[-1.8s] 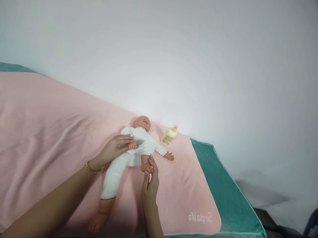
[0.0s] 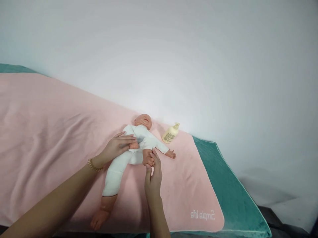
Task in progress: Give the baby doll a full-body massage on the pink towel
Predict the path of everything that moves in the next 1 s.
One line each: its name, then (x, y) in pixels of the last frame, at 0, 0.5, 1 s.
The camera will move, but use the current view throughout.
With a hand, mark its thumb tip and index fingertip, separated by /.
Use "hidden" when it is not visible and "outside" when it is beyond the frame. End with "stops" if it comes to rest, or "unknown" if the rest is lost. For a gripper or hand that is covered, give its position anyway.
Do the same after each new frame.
left hand: (133, 144)/(137, 141) (109, 125)/(109, 123) (100, 125)/(104, 126)
right hand: (149, 163)/(151, 152) (143, 201)/(144, 186) (135, 215)/(136, 201)

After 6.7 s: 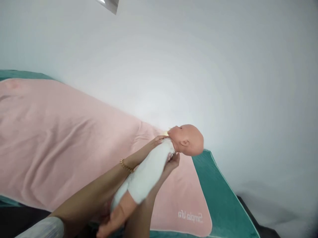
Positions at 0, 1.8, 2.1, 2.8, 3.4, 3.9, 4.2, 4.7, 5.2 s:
baby doll in white outfit: (152, 169) (134, 142) (135, 141) (133, 141) (133, 142) (132, 142) (133, 142) (133, 141) (133, 144)

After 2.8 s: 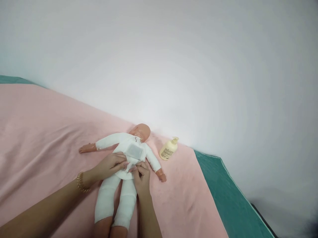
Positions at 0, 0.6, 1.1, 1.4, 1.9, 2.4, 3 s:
left hand: (128, 161)/(123, 170) (127, 154)/(124, 164) (128, 155)/(127, 162) (126, 154)/(128, 159) (129, 153)/(127, 159) (135, 141)/(134, 148) (134, 141)/(135, 144)
right hand: (135, 165)/(128, 171) (136, 163)/(129, 168) (139, 160)/(131, 163) (141, 161)/(133, 161) (142, 158)/(135, 159) (142, 144)/(136, 148) (141, 144)/(136, 146)

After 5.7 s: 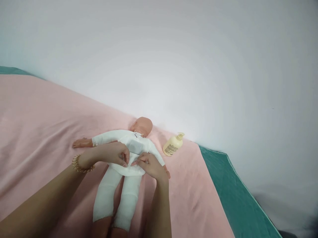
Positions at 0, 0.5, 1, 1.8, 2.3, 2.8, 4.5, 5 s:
left hand: (125, 163)/(126, 164) (125, 158)/(128, 160) (129, 153)/(130, 156) (135, 140)/(134, 142) (134, 140)/(135, 140) (134, 140)/(136, 135) (127, 160)/(127, 163) (127, 154)/(129, 158)

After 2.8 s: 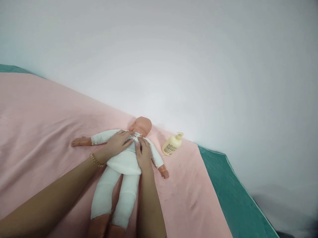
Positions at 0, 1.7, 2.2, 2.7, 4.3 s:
left hand: (133, 139)/(135, 134) (126, 159)/(126, 162) (126, 153)/(128, 157) (129, 148)/(128, 152) (133, 140)/(135, 139)

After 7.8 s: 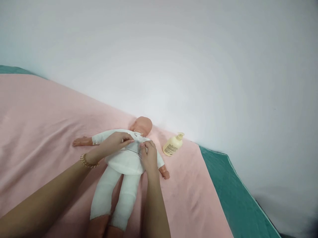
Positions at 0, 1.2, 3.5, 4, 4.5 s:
left hand: (133, 140)/(131, 145) (134, 140)/(135, 140) (118, 159)/(123, 162) (123, 154)/(128, 157) unknown
right hand: (142, 143)/(138, 146) (138, 142)/(135, 140) unknown

